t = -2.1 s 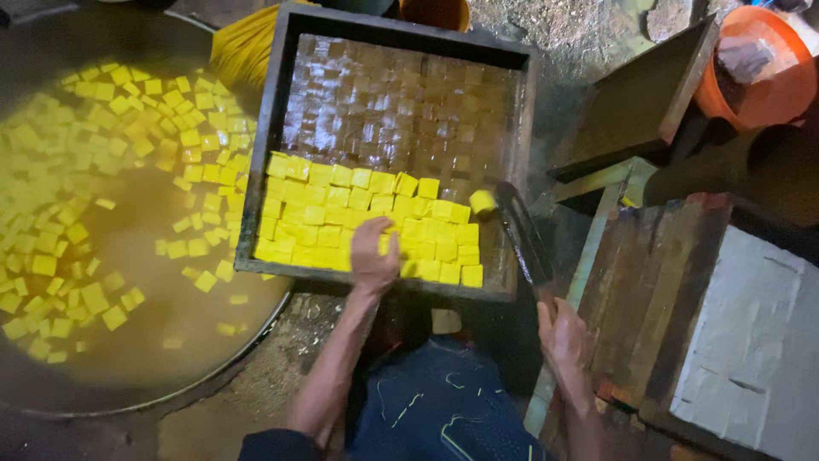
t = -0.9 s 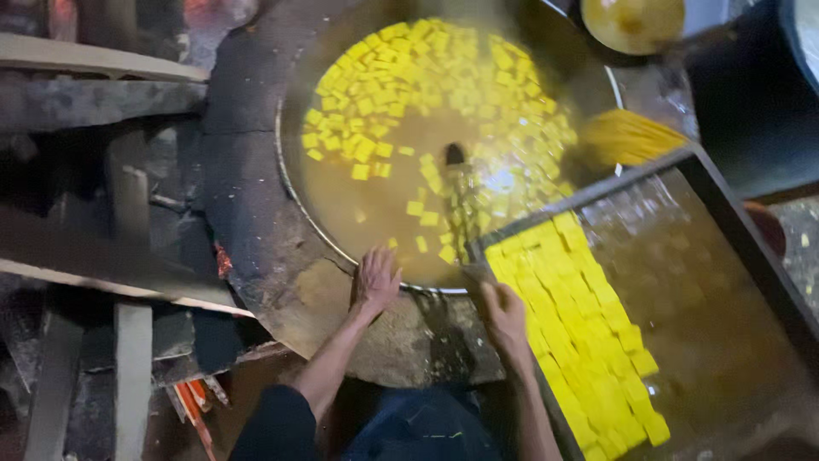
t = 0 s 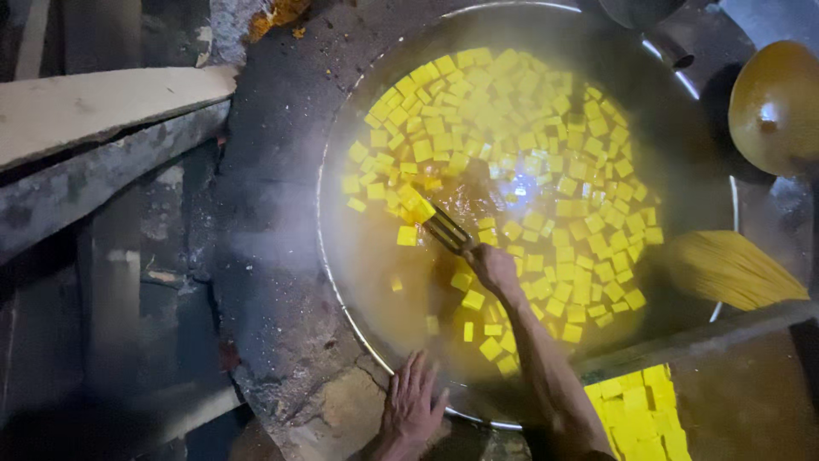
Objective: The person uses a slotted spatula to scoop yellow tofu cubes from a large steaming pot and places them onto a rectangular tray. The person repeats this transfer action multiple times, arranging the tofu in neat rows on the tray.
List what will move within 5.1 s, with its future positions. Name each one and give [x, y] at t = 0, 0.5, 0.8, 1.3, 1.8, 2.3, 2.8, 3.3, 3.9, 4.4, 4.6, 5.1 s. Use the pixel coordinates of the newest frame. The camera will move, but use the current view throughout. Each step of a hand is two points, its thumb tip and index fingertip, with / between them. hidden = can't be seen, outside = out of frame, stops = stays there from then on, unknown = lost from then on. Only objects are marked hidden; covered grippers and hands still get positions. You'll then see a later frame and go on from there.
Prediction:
slotted spatula: [445, 230] [449, 274] [485, 288] [480, 209] [621, 419] outside outside outside [500, 339] [425, 275] [390, 255] [479, 291]
scoop of yellow tofu cubes: [416, 205] [447, 257] [488, 274] [486, 180] [623, 378] outside outside hidden hidden hidden hidden hidden
scoop of yellow tofu cubes: hidden hidden hidden hidden hidden hidden hidden hidden hidden [401, 254] [370, 223] [483, 298]
left hand: [445, 392]/[432, 360] [440, 395]/[430, 364] [438, 395]/[429, 368] [433, 389]/[424, 362] [402, 388]/[398, 364] outside/[564, 454] outside outside [448, 374]/[432, 341] [455, 400]/[433, 360] [453, 398]/[430, 364] [450, 409]/[432, 373]
right hand: [463, 250]/[474, 257] [463, 332]/[461, 336] [487, 329]/[483, 341] [477, 258]/[474, 259] outside outside outside outside [522, 417]/[515, 416] [439, 300]/[451, 306] [411, 282]/[417, 295] [480, 344]/[479, 350]

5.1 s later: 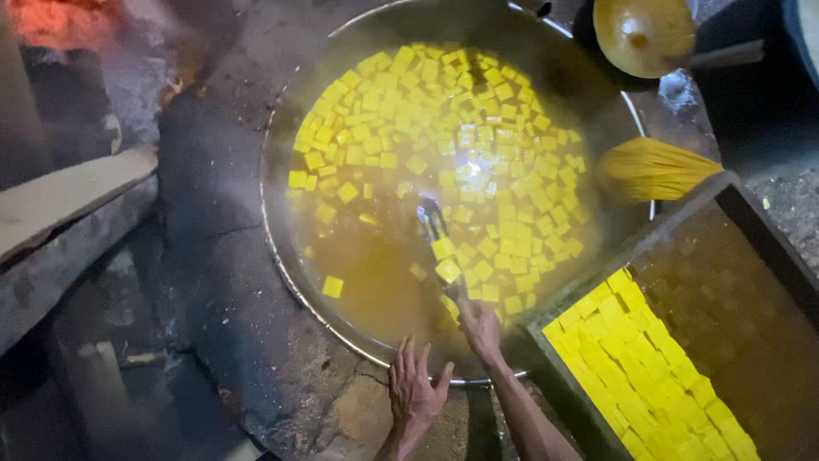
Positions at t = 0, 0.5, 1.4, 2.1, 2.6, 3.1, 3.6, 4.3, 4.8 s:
slotted spatula: [443, 256] [448, 219] [686, 336] [673, 342] [762, 376] outside outside outside outside
wooden tray with woven base: [697, 339] [697, 339] [697, 339] [697, 339] [692, 360] [660, 366] [664, 375] [666, 384] [676, 336]
scoop of yellow tofu cubes: [445, 259] [448, 202] [705, 316] [680, 317] [680, 317] [680, 317] hidden hidden hidden
left hand: [450, 367]/[425, 342] [447, 370]/[422, 345] [513, 343]/[501, 322] [621, 282]/[649, 257] [550, 275]/[551, 246] [565, 284]/[553, 265] [601, 263]/[589, 244] [565, 281]/[545, 264] [511, 280]/[492, 260]
right hand: [459, 302]/[462, 309] [447, 240]/[446, 254] [719, 388]/[714, 384] [698, 407]/[707, 403] [742, 438]/[767, 450] outside outside outside outside

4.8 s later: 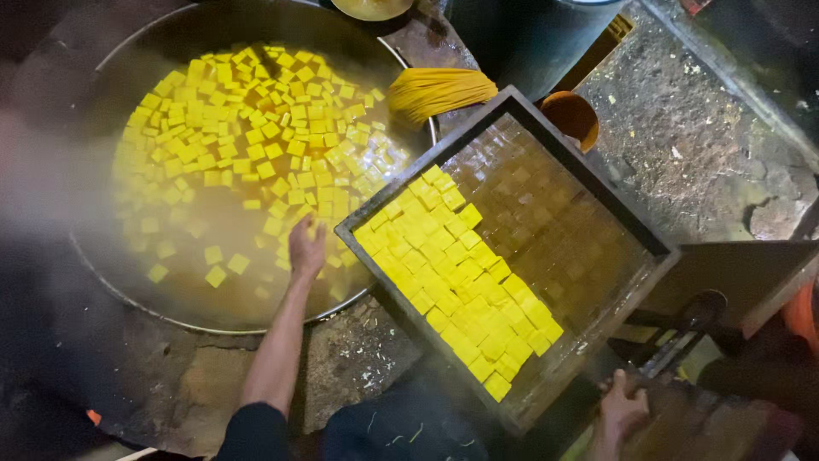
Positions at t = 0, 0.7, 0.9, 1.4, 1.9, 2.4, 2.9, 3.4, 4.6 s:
slotted spatula: [672, 343] [290, 238] [282, 253] [249, 248] [205, 228] [274, 208] [235, 181] [313, 185] [519, 245]
scoop of yellow tofu cubes: hidden hidden hidden [226, 235] [175, 215] [274, 202] [221, 171] [306, 169] [492, 244]
left hand: [326, 219]/[310, 209] [282, 285]/[262, 275] [283, 287]/[262, 276] [284, 307]/[265, 299] [285, 310]/[267, 301] [286, 310]/[269, 302] [288, 319]/[271, 311] [281, 327]/[267, 313] [434, 209]/[424, 190]
right hand: [622, 365]/[620, 375] [323, 264]/[337, 272] [316, 271]/[332, 278] [258, 272]/[269, 265] [224, 233]/[241, 233] [291, 220]/[312, 230] [253, 197]/[271, 205] [359, 231]/[365, 228] [537, 306]/[548, 294]

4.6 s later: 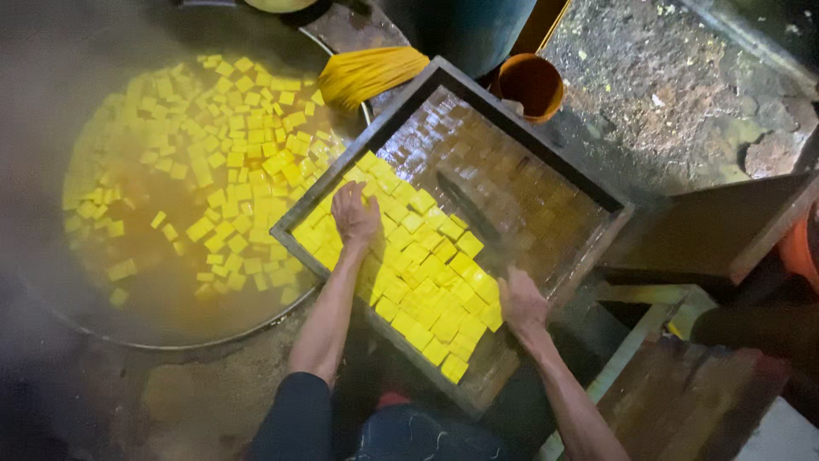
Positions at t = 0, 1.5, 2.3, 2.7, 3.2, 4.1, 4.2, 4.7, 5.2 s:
slotted spatula: [473, 220] [214, 244] [214, 184] [206, 178] [214, 232] [433, 246] [487, 273] [544, 283] [568, 321]
scoop of yellow tofu cubes: hidden [166, 216] [187, 159] [174, 155] [192, 219] [419, 230] [479, 259] [517, 294] [517, 294]
left hand: [377, 195]/[364, 177] [258, 307]/[245, 301] [275, 319]/[259, 307] [262, 311]/[252, 306] [259, 310]/[250, 309] [238, 324]/[226, 318] [252, 313]/[244, 306] [390, 276]/[385, 265] [492, 268]/[496, 253]
right hand: [498, 281]/[509, 267] [232, 270]/[247, 271] [216, 209]/[239, 218] [227, 216]/[238, 220] [217, 243]/[240, 251] [473, 301]/[479, 292] [529, 331]/[533, 325] [577, 346]/[590, 345] [608, 386]/[625, 383]

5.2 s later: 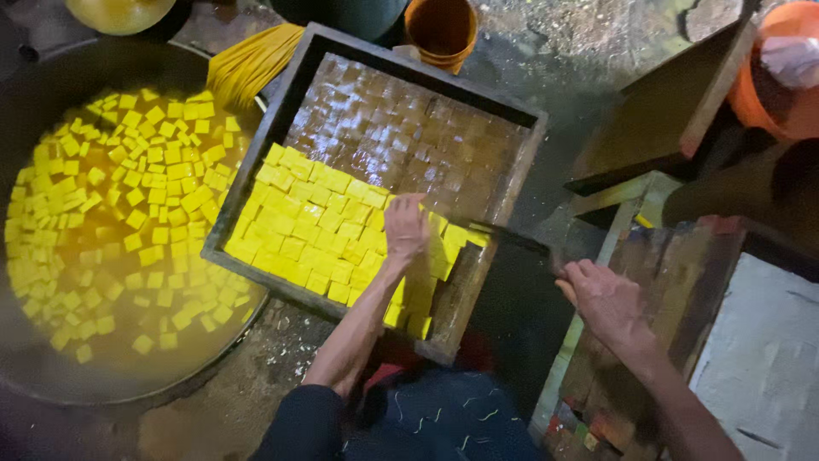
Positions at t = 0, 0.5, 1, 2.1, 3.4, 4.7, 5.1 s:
slotted spatula: [512, 238] [580, 222] [578, 233] [211, 266] [181, 251] [343, 135] [356, 160]
scoop of yellow tofu cubes: hidden hidden hidden hidden [165, 246] [319, 120] [300, 144]
left hand: [427, 212]/[426, 196] [485, 234]/[484, 211] [477, 197]/[482, 192] [214, 326]/[189, 326] [213, 338]/[207, 340] [187, 287]/[180, 285] [246, 202]/[239, 194]
right hand: [562, 287]/[577, 278] [602, 298]/[621, 293] [600, 309]/[620, 308] [240, 272]/[262, 271] [214, 269]/[234, 264] [374, 179]/[388, 160] [386, 200]/[388, 183]

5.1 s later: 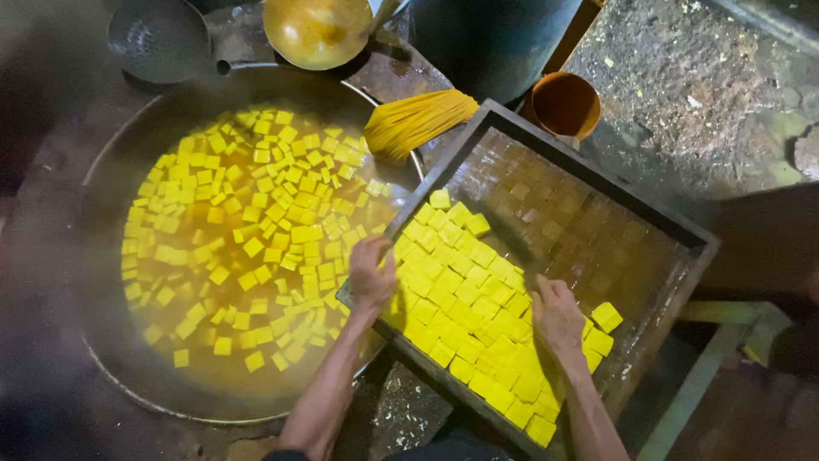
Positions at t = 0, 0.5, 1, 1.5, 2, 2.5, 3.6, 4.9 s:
slotted spatula: [509, 243] [573, 263] [526, 243] [373, 196] [286, 286] [241, 273] [276, 269] [423, 249]
scoop of yellow tofu cubes: hidden hidden hidden hidden hidden [218, 261] [267, 257] [411, 237]
left hand: [391, 255]/[387, 246] [486, 223]/[482, 198] [421, 242]/[425, 221] [265, 383]/[263, 371] [278, 370]/[276, 361] [290, 369]/[282, 362] [294, 369]/[290, 367] [292, 371]/[286, 361]
right hand: [534, 293]/[537, 275] [583, 344]/[599, 330] [552, 309]/[560, 295] [408, 289]/[403, 284] [319, 306]/[333, 312] [259, 286]/[276, 292] [304, 300]/[314, 305] [469, 295]/[472, 289]

